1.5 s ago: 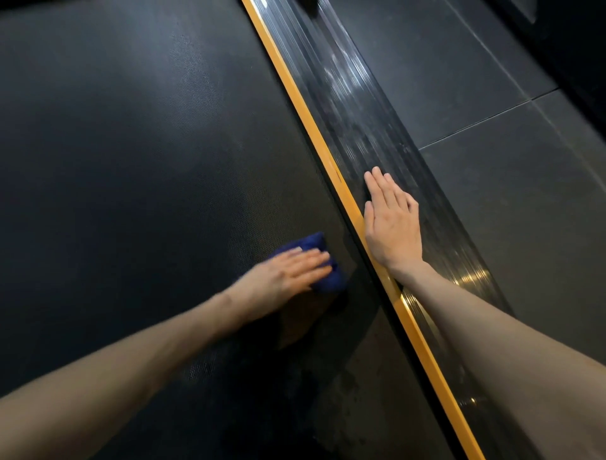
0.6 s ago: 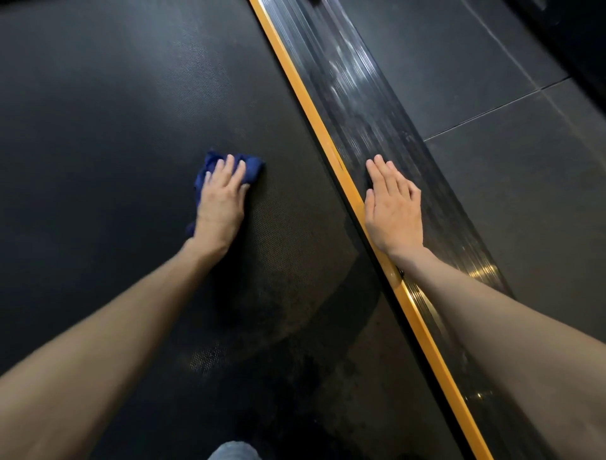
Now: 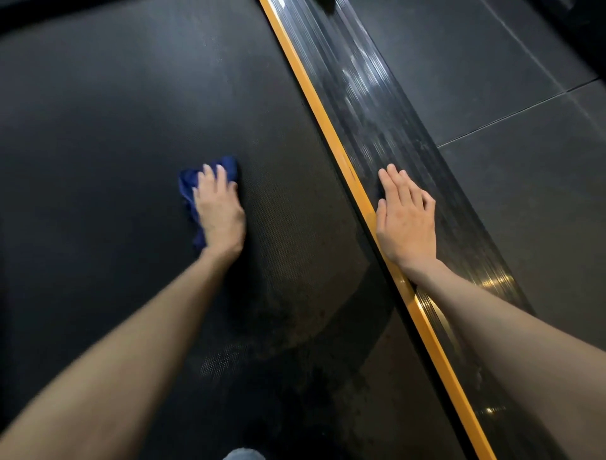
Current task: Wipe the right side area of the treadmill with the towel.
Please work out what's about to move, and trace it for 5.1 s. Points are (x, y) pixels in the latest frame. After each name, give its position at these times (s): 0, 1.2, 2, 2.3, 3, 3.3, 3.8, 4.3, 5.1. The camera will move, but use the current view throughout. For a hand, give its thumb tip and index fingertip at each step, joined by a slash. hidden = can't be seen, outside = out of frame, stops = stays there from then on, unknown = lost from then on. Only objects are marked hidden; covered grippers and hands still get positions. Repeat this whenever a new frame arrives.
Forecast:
blue towel: (206, 190) (184, 240) (189, 235) (280, 270) (308, 247) (289, 206) (295, 173) (291, 178) (336, 279)
left hand: (228, 183)/(215, 166) (209, 241)/(195, 225) (212, 244)/(199, 222) (304, 290)/(303, 265) (309, 267)/(318, 246) (310, 230)/(314, 208) (315, 187)/(318, 170) (303, 192)/(306, 172) (354, 306)/(374, 291)

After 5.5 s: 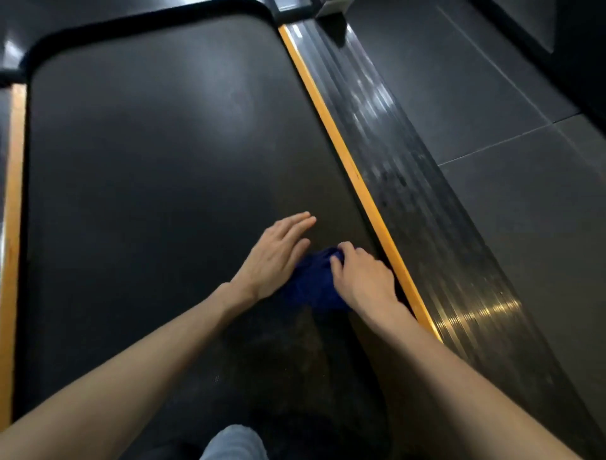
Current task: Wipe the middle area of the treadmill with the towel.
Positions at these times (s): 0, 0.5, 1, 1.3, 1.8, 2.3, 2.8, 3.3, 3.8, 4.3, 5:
blue towel: (317, 281) (283, 255) (215, 318) (216, 287) (181, 292) (97, 306) (82, 319) (49, 339) (65, 385) (83, 454) (128, 322)
left hand: (307, 240)/(313, 217) (188, 242)/(196, 234) (91, 338)/(100, 330) (51, 390)/(40, 370) outside outside outside outside outside outside outside
right hand: (334, 251)/(340, 240) (254, 290)/(243, 255) (201, 354)/(188, 338) (211, 317)/(201, 294) (180, 314)/(172, 294) (113, 307)/(94, 295) (95, 324)/(76, 316) (48, 343)/(50, 336) (74, 386)/(65, 382) outside (138, 325)/(123, 318)

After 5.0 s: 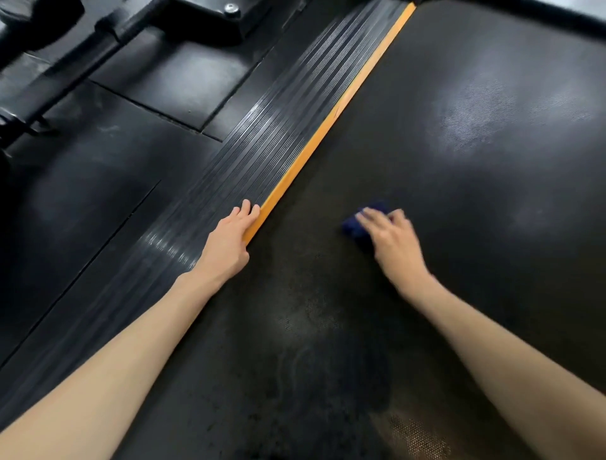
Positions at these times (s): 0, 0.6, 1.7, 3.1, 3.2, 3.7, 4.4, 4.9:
blue towel: (367, 222) (456, 248) (418, 256) (337, 307) (373, 286) (322, 309) (265, 321) (295, 222)
left hand: (239, 238)/(255, 198) (242, 246)/(255, 199) (240, 254)/(251, 204) (240, 252)/(253, 202) (236, 251)/(252, 202) (248, 256)/(254, 203) (219, 267)/(234, 225) (219, 264)/(233, 221)
right hand: (376, 231)/(364, 216) (462, 266)/(458, 241) (423, 273)/(414, 250) (327, 309)/(322, 286) (369, 294)/(364, 270) (310, 320)/(305, 301) (262, 344)/(250, 332) (287, 236)/(284, 231)

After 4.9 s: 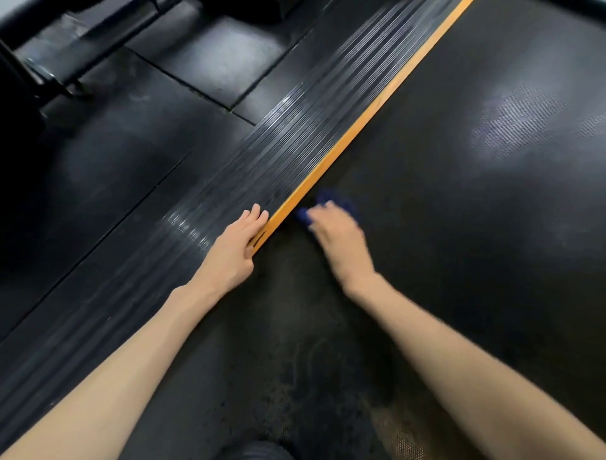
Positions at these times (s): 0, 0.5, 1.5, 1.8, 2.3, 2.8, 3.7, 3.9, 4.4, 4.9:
blue towel: (327, 212) (371, 175) (366, 207) (364, 207) (363, 200) (341, 245) (385, 173) (360, 230) (317, 214) (315, 216)
left hand: (246, 244)/(264, 203) (245, 242)/(265, 200) (247, 246)/(267, 198) (248, 245)/(266, 198) (247, 247)/(265, 200) (282, 217)/(296, 197) (354, 166)/(370, 151) (340, 224)/(348, 215) (327, 191)/(348, 185) (327, 182)/(345, 171)
right hand: (317, 224)/(314, 219) (382, 162)/(377, 148) (356, 214)/(352, 186) (362, 206)/(363, 200) (367, 197)/(361, 194) (348, 215)/(366, 194) (422, 181)/(429, 164) (393, 234)/(397, 220) (340, 201)/(339, 191) (331, 221)/(341, 198)

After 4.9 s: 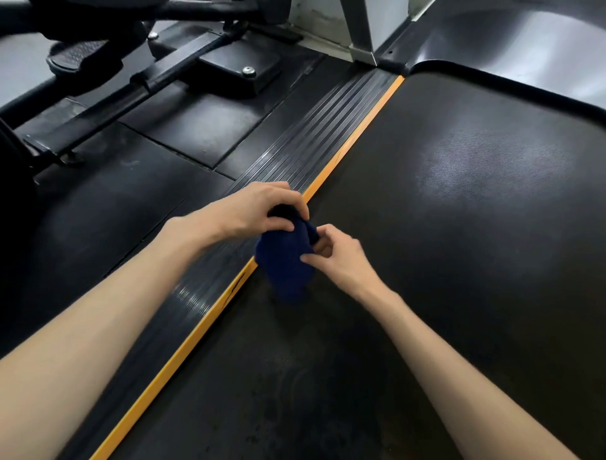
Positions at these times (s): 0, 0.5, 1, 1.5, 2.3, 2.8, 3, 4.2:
blue towel: (286, 253) (305, 253) (323, 246) (312, 239) (338, 216) (317, 286) (307, 288) (265, 330)
left hand: (293, 225)/(306, 215) (305, 221)/(317, 219) (284, 241)/(286, 246) (289, 215)/(315, 199) (305, 211)/(306, 198) (295, 278)/(302, 243) (252, 249)/(258, 229) (228, 259)/(253, 228)
right hand: (300, 257)/(307, 237) (317, 244)/(319, 233) (363, 199)/(383, 204) (372, 212)/(377, 207) (365, 217)/(361, 209) (331, 271)/(333, 234) (313, 313)/(289, 293) (263, 337)/(246, 324)

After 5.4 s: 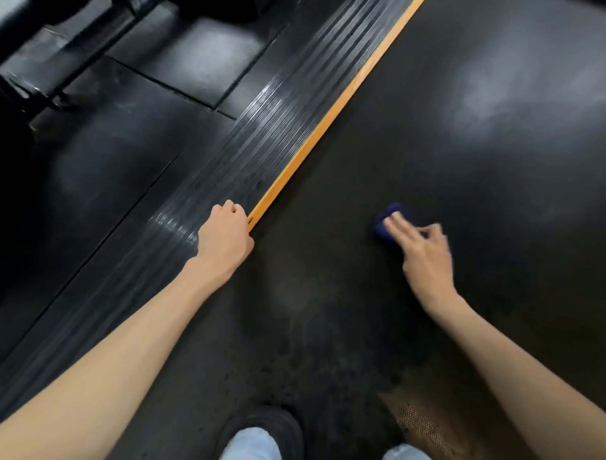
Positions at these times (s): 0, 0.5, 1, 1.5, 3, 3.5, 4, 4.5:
blue towel: (398, 226) (407, 213) (391, 179) (389, 201) (585, 299) (485, 278) (436, 315) (448, 306)
left hand: (237, 227)/(238, 224) (225, 236)/(236, 209) (224, 237)/(237, 203) (251, 240)/(246, 211) (372, 231)/(383, 199) (364, 241)/(373, 209) (376, 235)/(387, 205) (398, 242)/(412, 216)
right hand: (411, 240)/(395, 215) (418, 229)/(406, 203) (402, 211)/(393, 176) (411, 227)/(390, 199) (572, 336)/(593, 296) (485, 303)/(481, 272) (453, 341)/(429, 304) (452, 344)/(435, 305)

